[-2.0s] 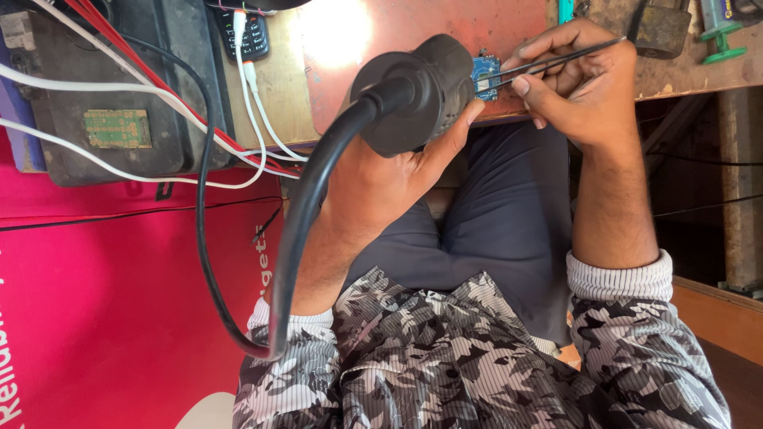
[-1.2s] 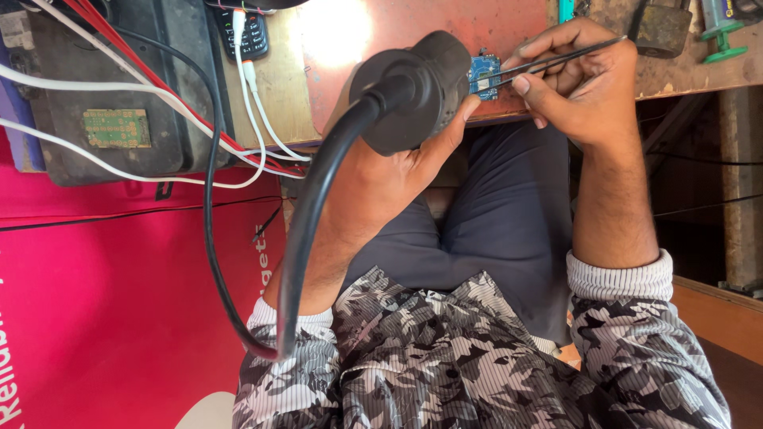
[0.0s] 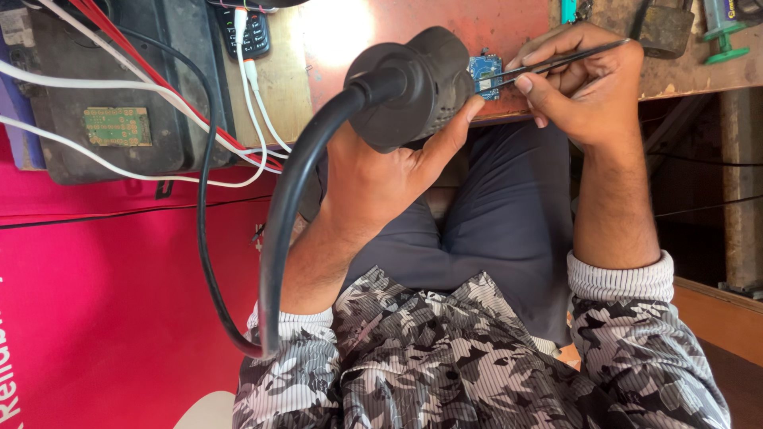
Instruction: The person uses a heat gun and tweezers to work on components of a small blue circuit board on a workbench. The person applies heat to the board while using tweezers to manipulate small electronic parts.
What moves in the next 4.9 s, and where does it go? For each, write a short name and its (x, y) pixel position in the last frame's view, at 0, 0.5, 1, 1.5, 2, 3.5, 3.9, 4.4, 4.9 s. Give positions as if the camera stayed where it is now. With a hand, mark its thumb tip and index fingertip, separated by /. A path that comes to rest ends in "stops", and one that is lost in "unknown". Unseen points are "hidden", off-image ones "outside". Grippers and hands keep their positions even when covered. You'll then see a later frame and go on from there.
black heat gun: (411, 88) (415, 89) (422, 94) (419, 94) (419, 95) (425, 98) (416, 94) stops
left hand: (473, 118)/(439, 89) (474, 120)/(443, 95) (476, 123)/(447, 95) (476, 121)/(447, 93) (480, 121)/(448, 96) (475, 115)/(446, 82) (477, 124)/(451, 101) (469, 127)/(462, 102) (473, 122)/(446, 97)

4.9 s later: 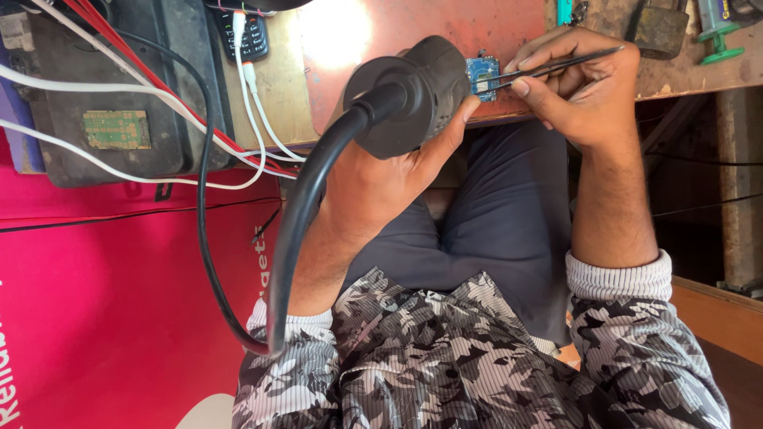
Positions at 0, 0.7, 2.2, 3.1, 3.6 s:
black heat gun: (409, 97) (399, 97) (381, 91) (390, 91) (390, 90)
left hand: (469, 122)/(442, 98) (474, 109)/(444, 83) (473, 99)/(450, 67) (470, 104)/(435, 62) (471, 106)/(432, 66)

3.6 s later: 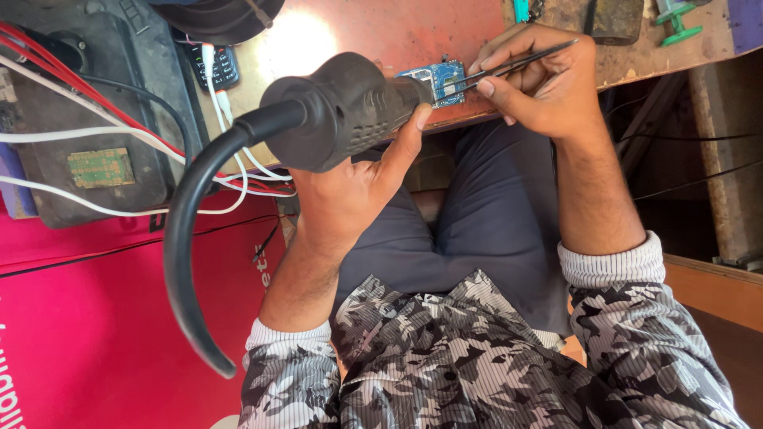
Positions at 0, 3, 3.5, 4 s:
black heat gun: (341, 111) (320, 118) (324, 118) (323, 113)
left hand: (424, 115)/(377, 84) (420, 107)/(366, 73) (418, 110)/(363, 75) (432, 106)/(385, 68)

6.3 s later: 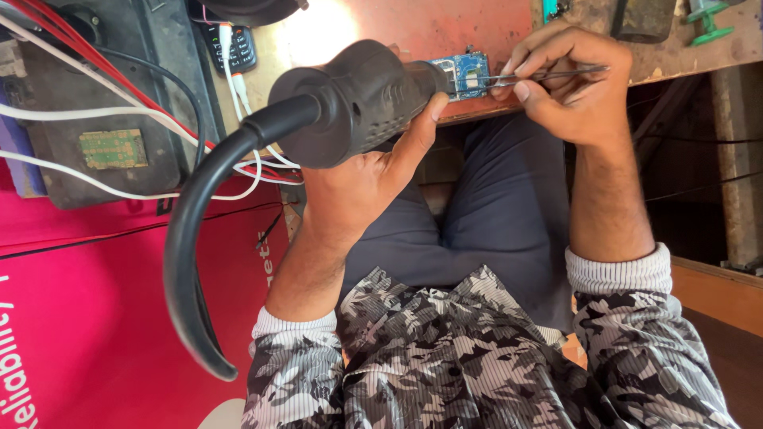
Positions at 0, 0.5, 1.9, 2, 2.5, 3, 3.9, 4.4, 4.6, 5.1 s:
black heat gun: (352, 102) (356, 104) (356, 101) (357, 101) (379, 100) (383, 102) (381, 97) (383, 102) (380, 99) (377, 97)
left hand: (440, 112)/(409, 82) (442, 113)/(413, 84) (442, 111)/(413, 85) (443, 113)/(413, 87) (451, 115)/(422, 93) (449, 117)/(424, 97) (452, 111)/(422, 89) (454, 111)/(427, 91) (452, 113)/(420, 91) (452, 113)/(418, 91)

